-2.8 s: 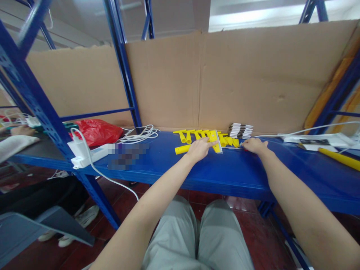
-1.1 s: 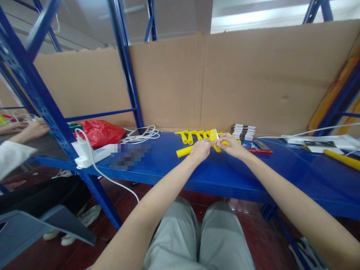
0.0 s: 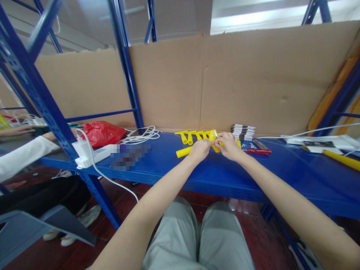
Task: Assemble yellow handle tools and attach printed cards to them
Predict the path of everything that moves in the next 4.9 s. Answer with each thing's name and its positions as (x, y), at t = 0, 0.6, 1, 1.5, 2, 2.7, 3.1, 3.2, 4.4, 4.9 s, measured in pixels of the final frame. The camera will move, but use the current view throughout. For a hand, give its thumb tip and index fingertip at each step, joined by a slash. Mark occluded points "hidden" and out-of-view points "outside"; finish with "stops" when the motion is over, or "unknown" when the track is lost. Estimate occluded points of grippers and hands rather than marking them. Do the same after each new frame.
yellow-handled scraper tool: (197, 148) (198, 148) (198, 148) (198, 146) (199, 148) (198, 147) (198, 137) (195, 133) (198, 152) (198, 153)
left hand: (209, 145)/(214, 143) (208, 145)/(214, 142) (209, 144)/(214, 141) (207, 144)/(213, 137) (207, 146)/(217, 141) (205, 145)/(215, 140) (201, 137)/(208, 129) (198, 132)/(203, 124) (207, 140)/(207, 133) (208, 142)/(208, 135)
right hand: (216, 143)/(215, 146) (216, 144)/(216, 146) (216, 142)/(217, 144) (216, 142)/(218, 138) (217, 142)/(220, 137) (214, 140)/(217, 137) (251, 137)/(250, 138) unknown

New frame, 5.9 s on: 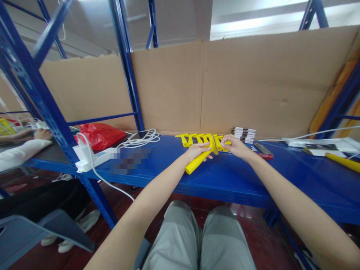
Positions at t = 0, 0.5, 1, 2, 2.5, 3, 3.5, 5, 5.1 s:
red-handled screwdriver: (261, 156) (261, 156) (261, 156) (261, 156) (261, 156) (245, 154) (245, 154) (240, 147) (240, 147)
left hand: (210, 149)/(211, 143) (214, 150)/(214, 144) (215, 151)/(216, 144) (216, 151)/(218, 145) (214, 149)/(215, 142) (209, 144)/(207, 137) (205, 143)/(204, 136) (206, 146)/(203, 139) (206, 146)/(203, 139)
right hand: (221, 143)/(222, 145) (216, 145)/(218, 147) (217, 145)/(218, 147) (217, 146)/(216, 146) (216, 146)/(217, 146) (248, 156)/(252, 154) (249, 159)/(251, 158) (241, 152)/(246, 149) (241, 152)/(247, 149)

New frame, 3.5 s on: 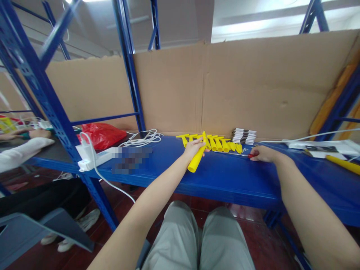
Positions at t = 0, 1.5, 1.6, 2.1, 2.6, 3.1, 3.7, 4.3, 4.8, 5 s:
red-handled screwdriver: (246, 155) (240, 148) (240, 148) (241, 148) (238, 148) (235, 148) (230, 148) stops
left hand: (205, 143)/(205, 137) (207, 147)/(204, 140) (207, 147)/(204, 140) (207, 147)/(207, 141) (204, 148)/(203, 141) (201, 148)/(200, 140) (197, 146)/(196, 140) stops
right hand: (249, 160)/(252, 159) (241, 153)/(247, 150) (241, 153)/(247, 150) (242, 153)/(248, 150) (241, 154)/(243, 153) (235, 153)/(243, 149) (230, 153)/(239, 150) stops

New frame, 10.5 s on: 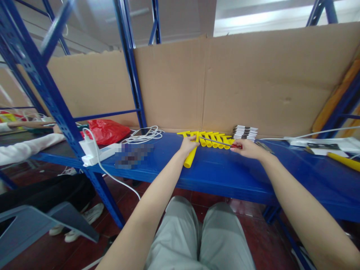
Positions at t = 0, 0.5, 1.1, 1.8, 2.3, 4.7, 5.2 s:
yellow-handled scraper tool: (192, 153) (192, 153) (192, 153) (193, 153) (194, 153) (199, 152) (201, 151)
red-handled screwdriver: (230, 146) (231, 146) (230, 145) (230, 146) (230, 147) (249, 153) (248, 153)
left hand: (200, 145)/(198, 135) (199, 145)/(199, 134) (199, 145)/(198, 135) (200, 146)/(198, 135) (201, 146)/(199, 135) (203, 147)/(204, 138) (206, 145)/(201, 139)
right hand: (230, 149)/(233, 149) (231, 149)/(234, 148) (231, 149)/(235, 148) (231, 149)/(234, 149) (232, 152)/(234, 151) (248, 153)/(253, 154) (247, 154)/(251, 155)

